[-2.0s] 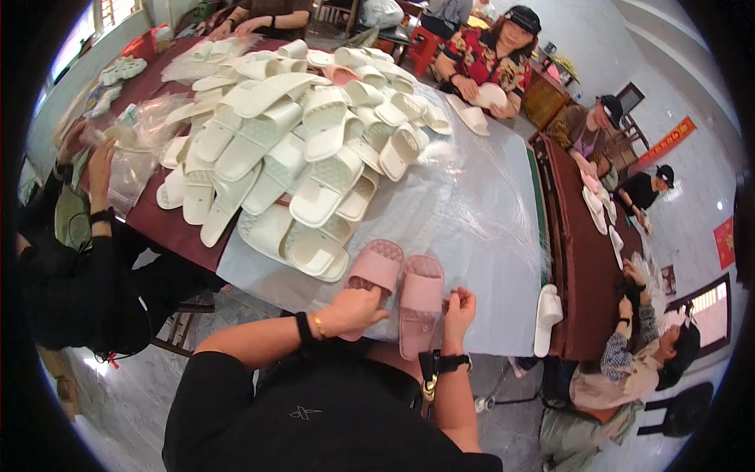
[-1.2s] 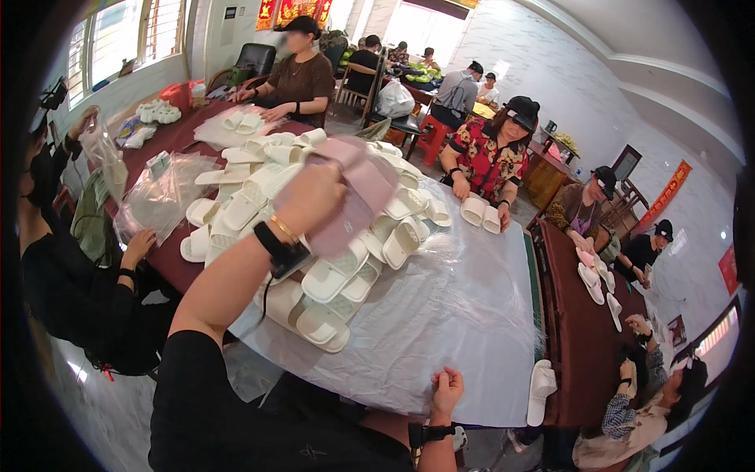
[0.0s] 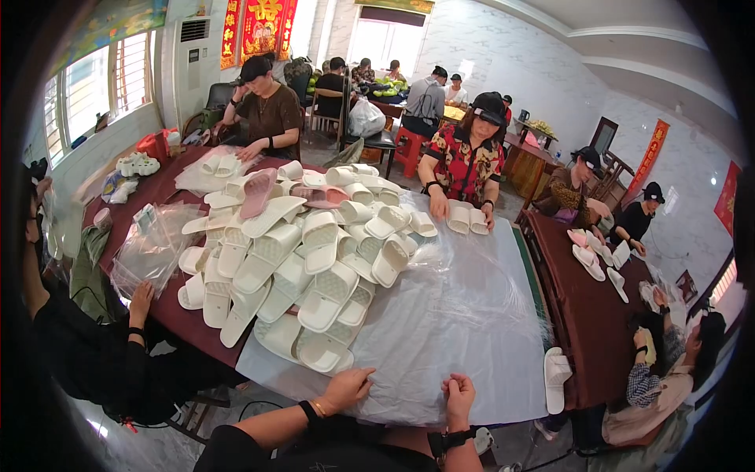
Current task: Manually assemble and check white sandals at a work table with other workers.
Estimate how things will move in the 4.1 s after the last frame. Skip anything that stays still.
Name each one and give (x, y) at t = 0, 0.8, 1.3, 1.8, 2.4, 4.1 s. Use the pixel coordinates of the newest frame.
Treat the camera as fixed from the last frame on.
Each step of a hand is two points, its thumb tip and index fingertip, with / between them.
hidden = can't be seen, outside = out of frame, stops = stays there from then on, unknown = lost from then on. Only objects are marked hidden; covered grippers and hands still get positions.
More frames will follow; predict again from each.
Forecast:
right hand: (452, 380)/(452, 376) (445, 377)/(443, 372) (553, 366)/(556, 362) (580, 363)/(592, 368) (594, 364)/(599, 368) (590, 359)/(594, 366)

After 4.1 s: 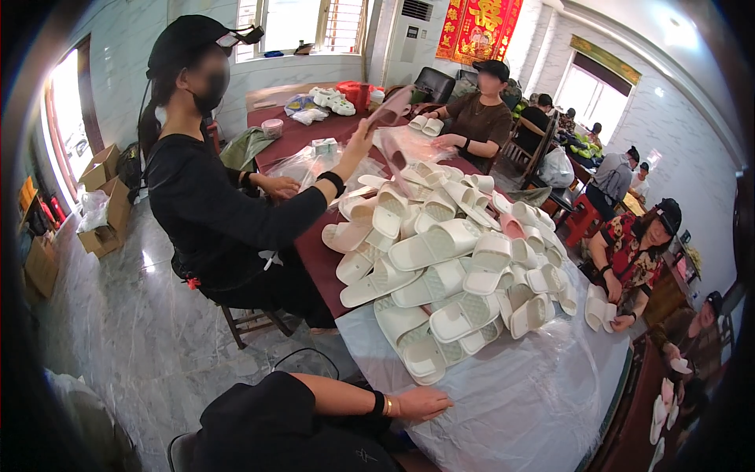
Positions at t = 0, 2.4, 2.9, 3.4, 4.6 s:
left hand: (441, 412)/(450, 405) (447, 414)/(450, 408) (434, 406)/(440, 400) (428, 409)/(435, 403) (440, 416)/(446, 409)

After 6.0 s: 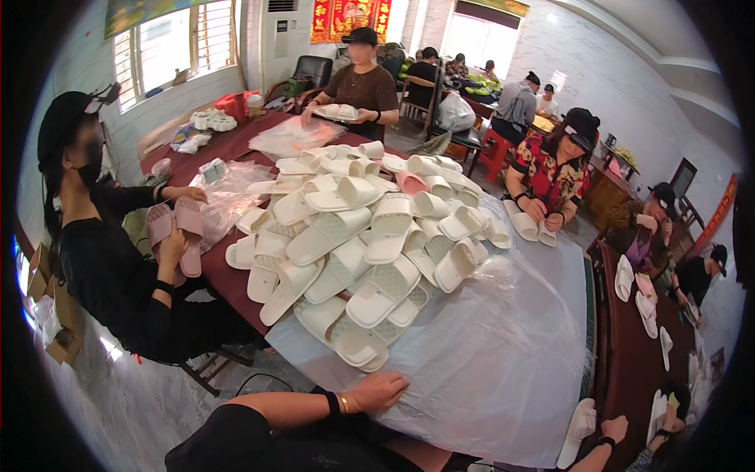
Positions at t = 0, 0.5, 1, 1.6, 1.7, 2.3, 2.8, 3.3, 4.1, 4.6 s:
right hand: (610, 423)/(615, 422) (612, 425)/(616, 425) (608, 430)/(612, 429) (603, 427)/(607, 426) (604, 430)/(609, 428) (585, 431)/(587, 428) (533, 432)/(532, 427) (534, 436)/(533, 433) stops

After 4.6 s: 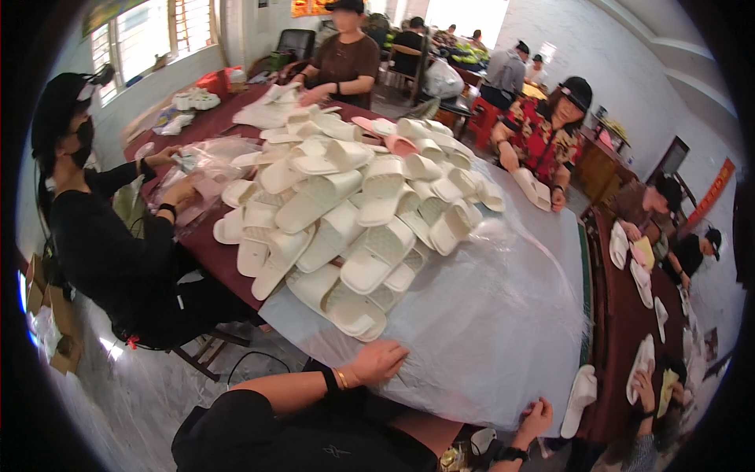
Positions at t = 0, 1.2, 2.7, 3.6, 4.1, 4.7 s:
white sandal: hidden (621, 352) (446, 336) (448, 352) (451, 341) (424, 353)
white sandal: hidden (621, 370) (416, 387) (500, 370) (489, 373) (468, 367)
left hand: (401, 361)/(403, 353) (397, 359)/(401, 352) (413, 400)/(425, 381) (438, 323)/(439, 302) (435, 338)/(443, 310) (410, 345)/(427, 320)
right hand: (541, 402)/(541, 398) (613, 395)/(618, 392) (472, 387)/(488, 375) (513, 363)/(526, 355) (505, 368)/(506, 369) (512, 343)/(514, 332)

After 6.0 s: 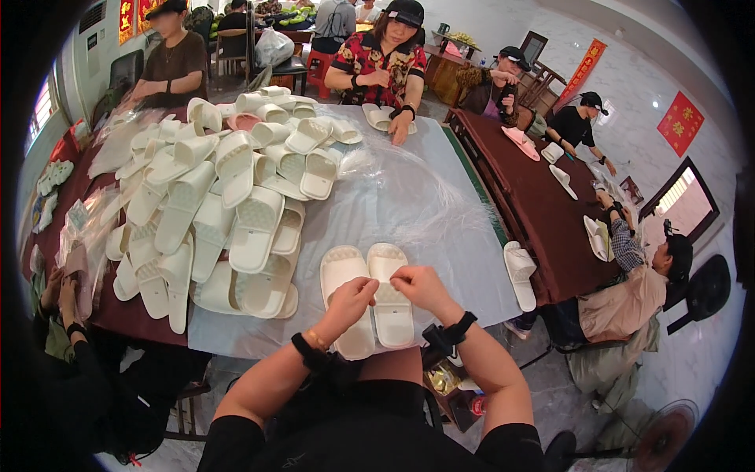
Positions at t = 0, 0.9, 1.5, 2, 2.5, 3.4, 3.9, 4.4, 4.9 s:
thin clear plastic tie: (385, 281) (372, 302) (362, 319) (366, 320) (357, 371) (352, 330) (353, 284) (369, 255) (365, 247)
left hand: (376, 287)/(376, 288) (370, 342)/(372, 352) (348, 314)/(354, 318) (337, 306)/(344, 318) (339, 364)/(335, 379) (336, 315)/(336, 329) (323, 283)/(321, 278) (326, 257)/(315, 250) (320, 253)/(320, 253)
right hand: (396, 280)/(395, 278) (412, 240)/(411, 230) (372, 322)/(368, 317) (390, 330)/(393, 327) (376, 376)/(383, 373) (372, 342)/(378, 342) (391, 301)/(386, 292) (415, 252)/(418, 250) (407, 247)/(409, 247)

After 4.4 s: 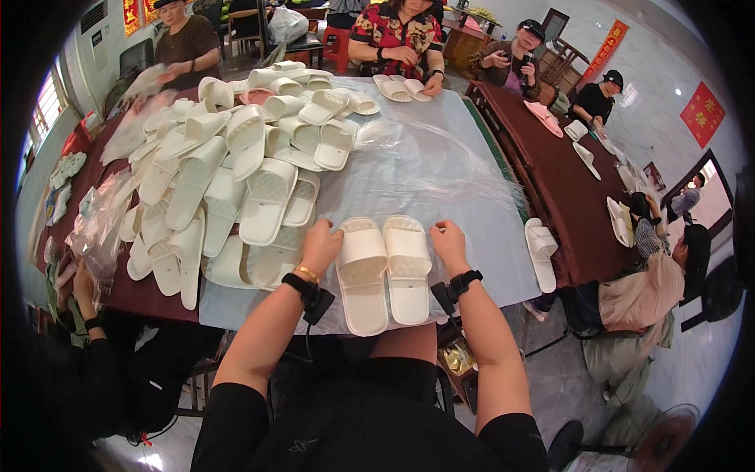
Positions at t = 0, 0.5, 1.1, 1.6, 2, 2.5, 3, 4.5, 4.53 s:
left hand: (339, 231)/(328, 224) (334, 227)/(334, 227) (367, 222)/(367, 209) (365, 224)/(363, 207) (363, 223)/(364, 207) (361, 224)/(362, 206) (365, 223)/(366, 210) (372, 234)/(374, 233) (373, 234)/(374, 232)
right hand: (432, 226)/(436, 225) (424, 221)/(426, 222) (390, 220)/(387, 218) (387, 225)/(385, 223) (388, 227)/(386, 225) (389, 227)/(388, 225) (390, 226)/(389, 225) (383, 232)/(383, 231) (383, 232)/(383, 230)

